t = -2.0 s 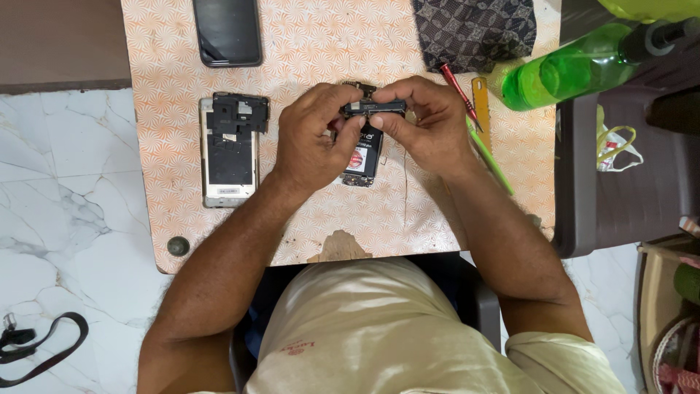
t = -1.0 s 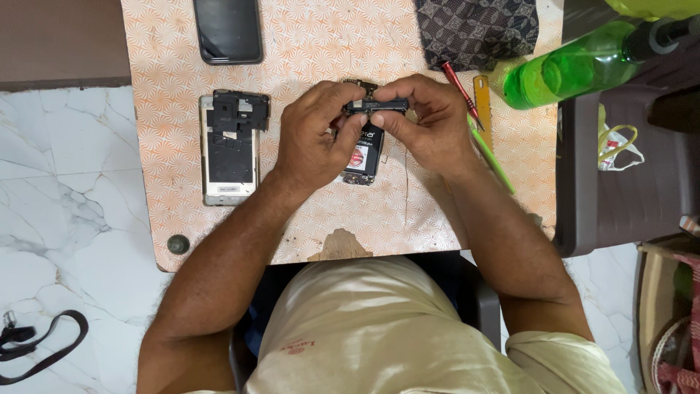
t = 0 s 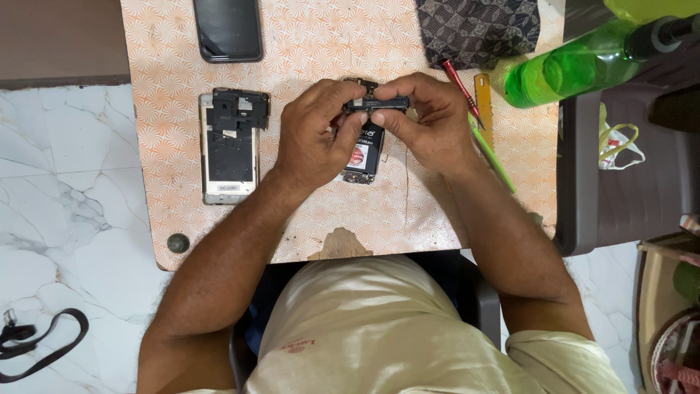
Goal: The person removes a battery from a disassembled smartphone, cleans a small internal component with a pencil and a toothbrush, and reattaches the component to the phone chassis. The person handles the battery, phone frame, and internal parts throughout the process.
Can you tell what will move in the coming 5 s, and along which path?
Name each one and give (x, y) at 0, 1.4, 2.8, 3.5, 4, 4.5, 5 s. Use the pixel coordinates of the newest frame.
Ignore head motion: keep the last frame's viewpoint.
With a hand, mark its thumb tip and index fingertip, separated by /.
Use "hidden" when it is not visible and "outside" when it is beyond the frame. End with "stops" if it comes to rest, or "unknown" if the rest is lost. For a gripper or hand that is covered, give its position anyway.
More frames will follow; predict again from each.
small black speaker module strip: (377, 104) (377, 107) (377, 96) (381, 141) (386, 156) (387, 147) (399, 144)
left hand: (363, 113)/(364, 89) (364, 121)/(364, 93) (357, 108)/(367, 95) (360, 132)/(369, 129) (370, 152)/(369, 153) (367, 132)/(366, 142) (350, 130)/(354, 128)
right hand: (377, 118)/(381, 97) (376, 121)/(380, 98) (378, 111)/(386, 87) (394, 153)/(392, 142) (398, 159)/(396, 155) (393, 160)/(395, 146) (422, 162)/(413, 153)

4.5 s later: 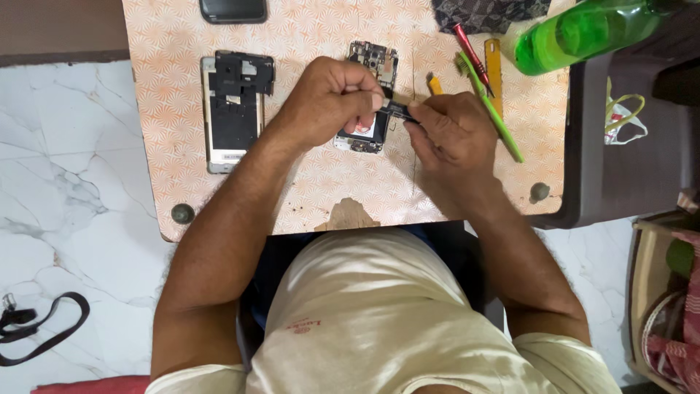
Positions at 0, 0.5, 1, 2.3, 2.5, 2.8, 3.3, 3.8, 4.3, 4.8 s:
small black speaker module strip: (400, 111) (411, 109) (367, 144) stops
open smartphone chassis with Riviera battery: (366, 96) (366, 96) (368, 95) (375, 97) (375, 97) (375, 97) (377, 98) stops
left hand: (379, 95)/(377, 105) (360, 93)/(365, 92) (342, 107)/(341, 99) (341, 134)/(341, 120) (342, 135)/(341, 120) (346, 146)/(341, 118) (339, 141)/(342, 117) (344, 144)/(341, 118) (348, 139)/(336, 121) (352, 141)/(334, 125)
right hand: (407, 125)/(411, 107) (435, 128)/(426, 119) (397, 162)/(390, 145) (380, 163)/(380, 149) (379, 165)/(380, 150) (385, 163)/(397, 141) (386, 160)/(394, 145) (385, 159)/(387, 150) (382, 164)/(383, 152) (381, 163)/(393, 135)

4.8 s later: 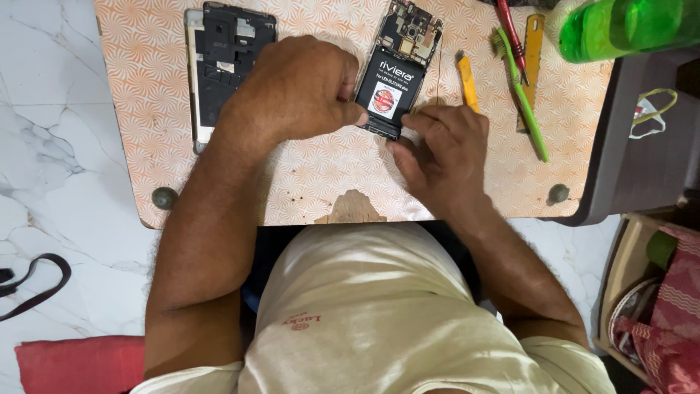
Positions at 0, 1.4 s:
left hand: (358, 120)/(339, 101) (375, 86)/(337, 88)
right hand: (389, 148)/(407, 120) (440, 142)/(477, 118)

